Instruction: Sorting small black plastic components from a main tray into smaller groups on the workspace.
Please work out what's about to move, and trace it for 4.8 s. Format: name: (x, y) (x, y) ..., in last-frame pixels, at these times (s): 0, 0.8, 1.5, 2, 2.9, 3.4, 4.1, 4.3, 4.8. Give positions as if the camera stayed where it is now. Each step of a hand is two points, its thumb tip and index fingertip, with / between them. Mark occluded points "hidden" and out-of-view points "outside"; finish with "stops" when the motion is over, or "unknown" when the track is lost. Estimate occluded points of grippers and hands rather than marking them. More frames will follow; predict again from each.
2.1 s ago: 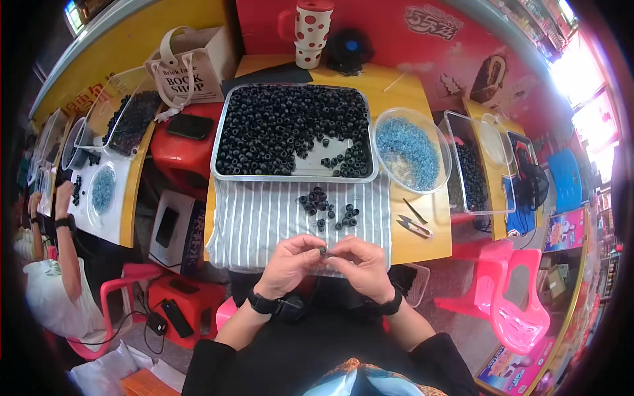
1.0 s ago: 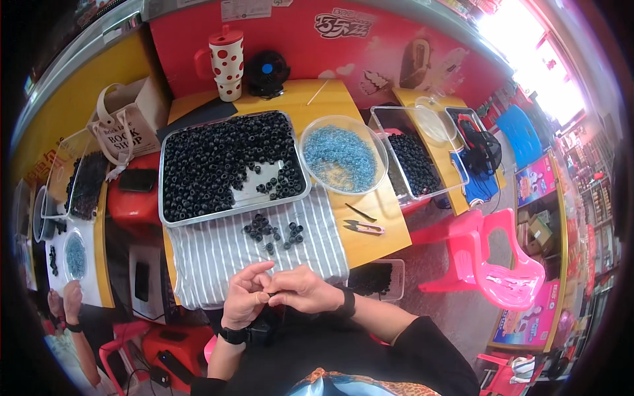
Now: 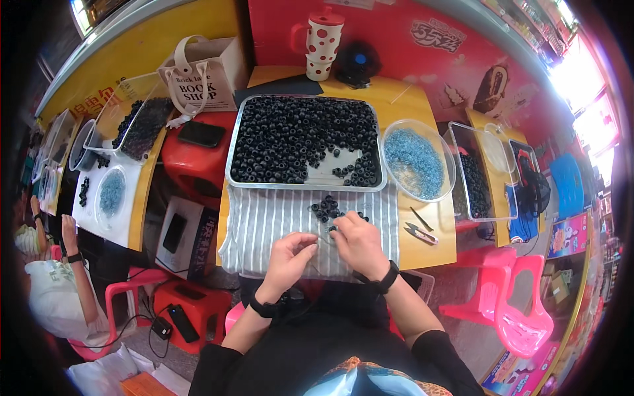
small black plastic ring: (332, 230) (332, 251) (335, 259) (316, 248) (331, 260) (336, 268) (333, 260) stops
left hand: (314, 247)/(317, 240) (327, 254)/(331, 246) (330, 262)/(332, 255) (312, 250)/(318, 243) (324, 260)/(332, 253) (330, 270)/(339, 263) (325, 260)/(334, 253) stops
right hand: (335, 233)/(338, 228) (334, 256)/(334, 250) (340, 263)/(337, 258) (351, 250)/(348, 244) (337, 265)/(337, 262) (340, 272)/(343, 270) (354, 245)/(352, 242) (351, 245)/(351, 244) (340, 265)/(340, 259)

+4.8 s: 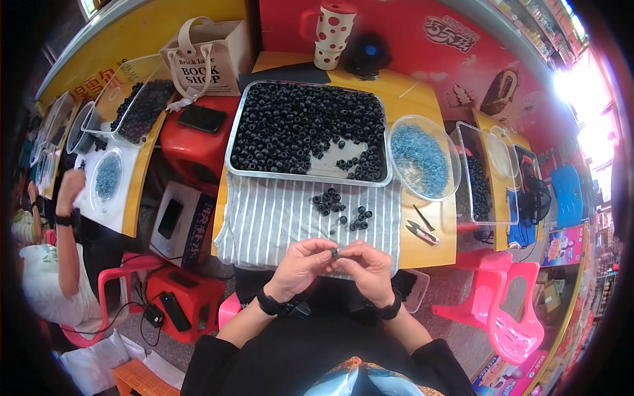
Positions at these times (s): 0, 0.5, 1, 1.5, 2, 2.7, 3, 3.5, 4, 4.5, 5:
small black plastic ring: (334, 253) (336, 258) (324, 269) hidden hidden hidden hidden hidden hidden hidden hidden
small black plastic ring: hidden hidden hidden hidden hidden (321, 233) (325, 250) (313, 242) (317, 242) (323, 252) (310, 241)
left hand: (326, 254)/(334, 246) (329, 257)/(337, 247) (324, 268)/(334, 245) (328, 260)/(340, 249) (320, 257)/(327, 255) (305, 238)/(312, 229) (317, 249)/(325, 238) (307, 245)/(313, 235) (310, 245)/(316, 236) (315, 254)/(321, 245) (304, 241)/(312, 234)
right hand: (340, 261)/(341, 255) (337, 265)/(339, 256) (326, 277)/(325, 270) (482, 199)/(490, 190) (336, 243)/(339, 236) (325, 239)/(331, 237) (333, 253)/(333, 243) (379, 202)/(378, 198) (367, 212)/(373, 210) (325, 261)/(330, 259) (341, 236)/(340, 231)

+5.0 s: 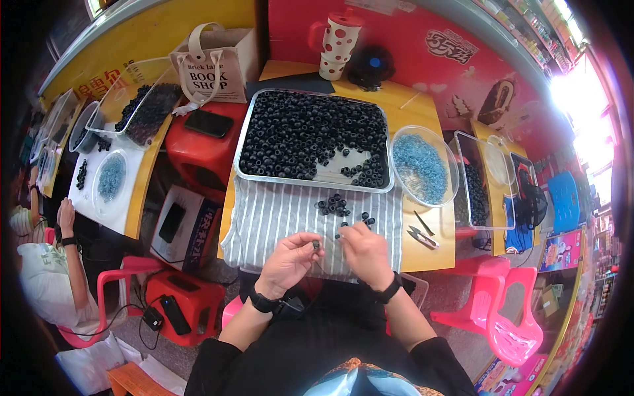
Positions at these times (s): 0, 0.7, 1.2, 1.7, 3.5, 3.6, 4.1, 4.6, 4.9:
small black plastic ring: (316, 245) (319, 249) (327, 252) (328, 252) hidden hidden hidden hidden hidden
small black plastic ring: hidden hidden hidden hidden (357, 222) (334, 242) (336, 254) (337, 251) (336, 248)
left hand: (310, 245)/(318, 238) (311, 250)/(319, 242) (318, 251)/(324, 244) (320, 254)/(325, 245) (322, 253)/(330, 243) (325, 252)/(332, 240) (334, 257)/(339, 248) (332, 253)/(337, 247) (331, 250)/(335, 245)
right hand: (345, 240)/(344, 235) (348, 256)/(351, 248) (334, 260)/(334, 256) (331, 261)/(332, 254) (355, 226)/(357, 220) (347, 246)/(347, 239) (341, 259)/(340, 251) (341, 255)/(344, 250) (344, 253)/(344, 249)

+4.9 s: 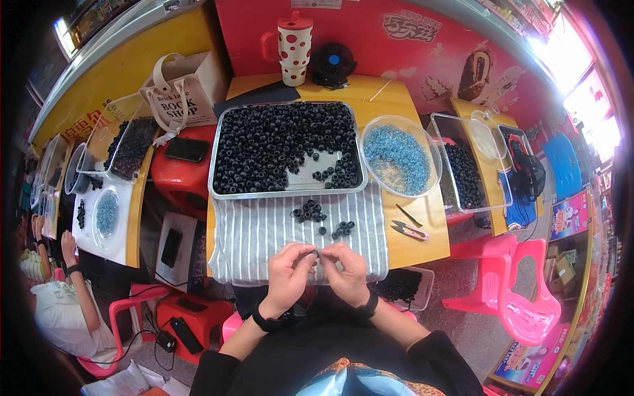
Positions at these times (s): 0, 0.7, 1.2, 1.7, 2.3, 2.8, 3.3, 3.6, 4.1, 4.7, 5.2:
small black plastic ring: (317, 254) (315, 255) (299, 243) (304, 250) (314, 254) (312, 253) (310, 251) (314, 253) (314, 257) (308, 265) (481, 172)
left hand: (311, 257)/(315, 251) (309, 257)/(311, 252) (295, 246)/(299, 241) (296, 249)/(306, 243) (306, 253)/(314, 246) (304, 254)/(314, 247) (303, 251)/(312, 245) (306, 254)/(314, 246) (308, 256)/(316, 250) (305, 265)/(314, 243) (307, 257)/(319, 242)
right hand: (327, 258)/(324, 254) (318, 258)/(317, 251) (337, 250)/(335, 247) (363, 209)/(359, 205) (319, 258)/(320, 257) (341, 244)/(341, 242) (332, 256)/(333, 251) (319, 261)/(324, 257) (319, 265)/(322, 261) (311, 273)/(306, 263) (476, 181)/(481, 172)

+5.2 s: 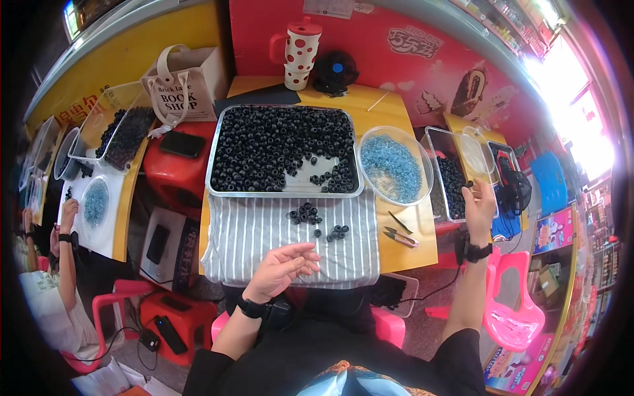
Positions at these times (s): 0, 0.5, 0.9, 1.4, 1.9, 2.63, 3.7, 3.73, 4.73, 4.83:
small black plastic ring: (317, 234) (316, 248) (315, 259) (317, 259) (299, 248) (293, 249) (293, 248) (292, 248) (311, 257) (312, 259)
pinch of tiny blue plastic pieces: hidden hidden hidden hidden hidden hidden (373, 211) (375, 216) (347, 217) (347, 217)
left hand: (300, 259)/(313, 245) (297, 257)/(305, 251) (312, 266)/(315, 252) (313, 265)/(316, 254) (298, 251)/(300, 244) (288, 251)/(293, 245) (289, 250)/(293, 244) (289, 250)/(293, 244) (305, 259)/(312, 251) (306, 260)/(313, 252)
right hand: (465, 192)/(470, 185) (319, 242)/(320, 238) (320, 260)/(318, 246) (322, 262)/(322, 250) (328, 259)/(321, 255) (362, 189)/(371, 189) (368, 216)/(368, 213) (372, 221)/(371, 218) (323, 261)/(323, 259) (319, 263)/(319, 260)

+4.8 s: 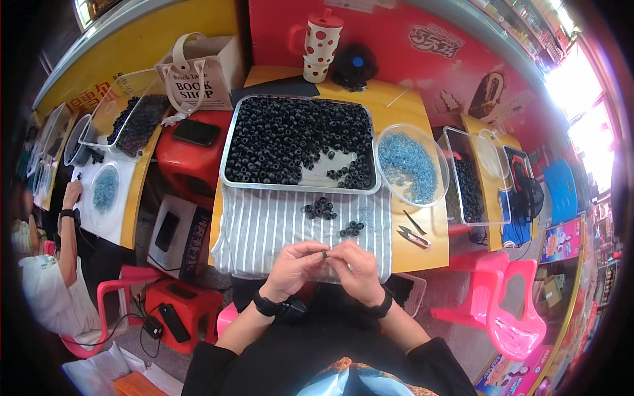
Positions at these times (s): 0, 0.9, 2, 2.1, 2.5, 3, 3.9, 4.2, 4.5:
small black plastic ring: (325, 254) (320, 251) (320, 263) (318, 265) hidden hidden hidden hidden hidden
right hand: (332, 259)/(333, 256) (332, 260)/(336, 254) (322, 270)/(319, 255) (319, 272)/(314, 260) (365, 253)/(367, 243) (373, 240)/(372, 228) (369, 252)/(371, 246) (367, 251)/(370, 247) (333, 266)/(336, 264)

